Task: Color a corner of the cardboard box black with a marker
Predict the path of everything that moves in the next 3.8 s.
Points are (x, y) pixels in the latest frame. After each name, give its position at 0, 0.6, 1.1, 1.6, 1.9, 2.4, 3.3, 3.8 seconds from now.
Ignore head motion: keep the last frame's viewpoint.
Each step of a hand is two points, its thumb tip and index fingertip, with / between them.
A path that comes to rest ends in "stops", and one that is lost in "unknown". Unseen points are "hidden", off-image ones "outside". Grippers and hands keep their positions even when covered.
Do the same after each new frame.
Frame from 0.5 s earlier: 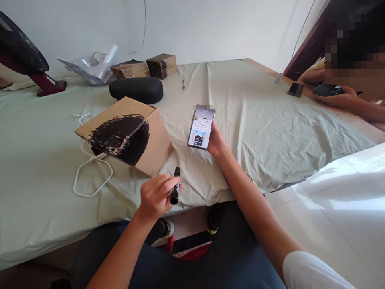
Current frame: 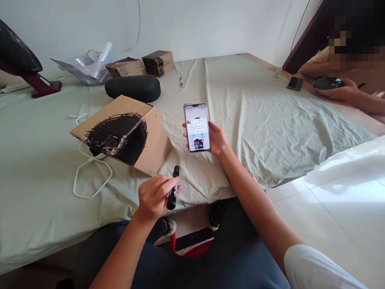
smartphone: (197, 128) (197, 127) (197, 127) (205, 131) (205, 133) stops
black marker: (173, 189) (174, 190) (174, 189) (169, 190) (155, 186) (145, 169) (161, 170) (156, 172)
black marker cap: (176, 171) (177, 171) (177, 171) (172, 171) (163, 168) (173, 164) (188, 162) (172, 165)
left hand: (179, 184)/(180, 182) (179, 185)/(180, 182) (179, 184)/(181, 182) (174, 185)/(175, 183) (163, 181)/(161, 179) (145, 170)/(149, 168) (155, 170)/(158, 168) (161, 173)/(156, 175)
right hand: (205, 118)/(189, 120) (205, 119)/(189, 120) (205, 119)/(188, 120) (207, 127)/(206, 127) (205, 128)/(201, 123) (165, 172)/(161, 174) (174, 168)/(173, 170) (160, 166)/(165, 169)

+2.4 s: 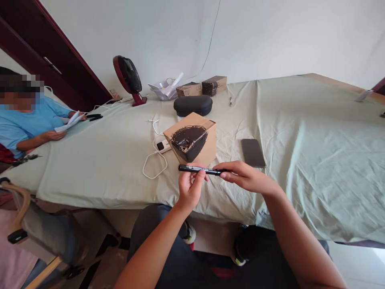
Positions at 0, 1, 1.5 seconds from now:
black marker: (202, 169) (215, 174) (212, 174)
black marker cap: (224, 172) (246, 173) (227, 172)
left hand: (203, 170)/(203, 170) (211, 173)/(213, 171) (215, 176)/(209, 177)
right hand: (218, 176)/(210, 177) (234, 174)/(232, 176) (219, 170)/(220, 174)

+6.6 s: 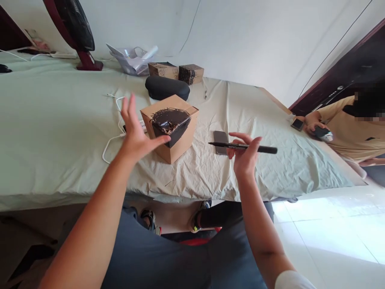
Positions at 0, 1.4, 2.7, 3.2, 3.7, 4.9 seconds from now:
black marker: (239, 147) (241, 143) (237, 164) (235, 156) (249, 161) (249, 146)
cardboard box with black-colored corner: (171, 127) (200, 138) (191, 129) (198, 137) (197, 129) (197, 133)
black marker cap: (269, 150) (257, 160) (253, 187) (251, 176) (276, 179) (275, 155)
right hand: (261, 133)/(229, 135) (230, 130)/(228, 129) (221, 146)/(216, 148) (222, 141)/(218, 140) (229, 149)/(224, 147) (233, 138)/(229, 139)

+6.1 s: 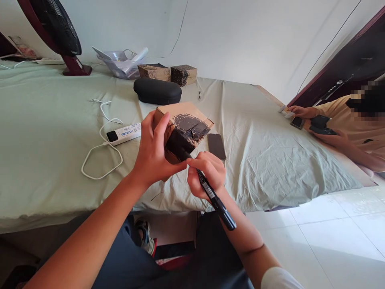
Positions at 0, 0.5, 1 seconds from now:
black marker: (208, 189) (235, 176) (263, 154)
black marker cap: (226, 217) (262, 205) (301, 159)
left hand: (191, 160)/(171, 114) (187, 162)/(179, 118) (184, 168)/(176, 124)
right hand: (193, 165)/(186, 169) (215, 154)/(210, 153) (234, 146)/(230, 149)

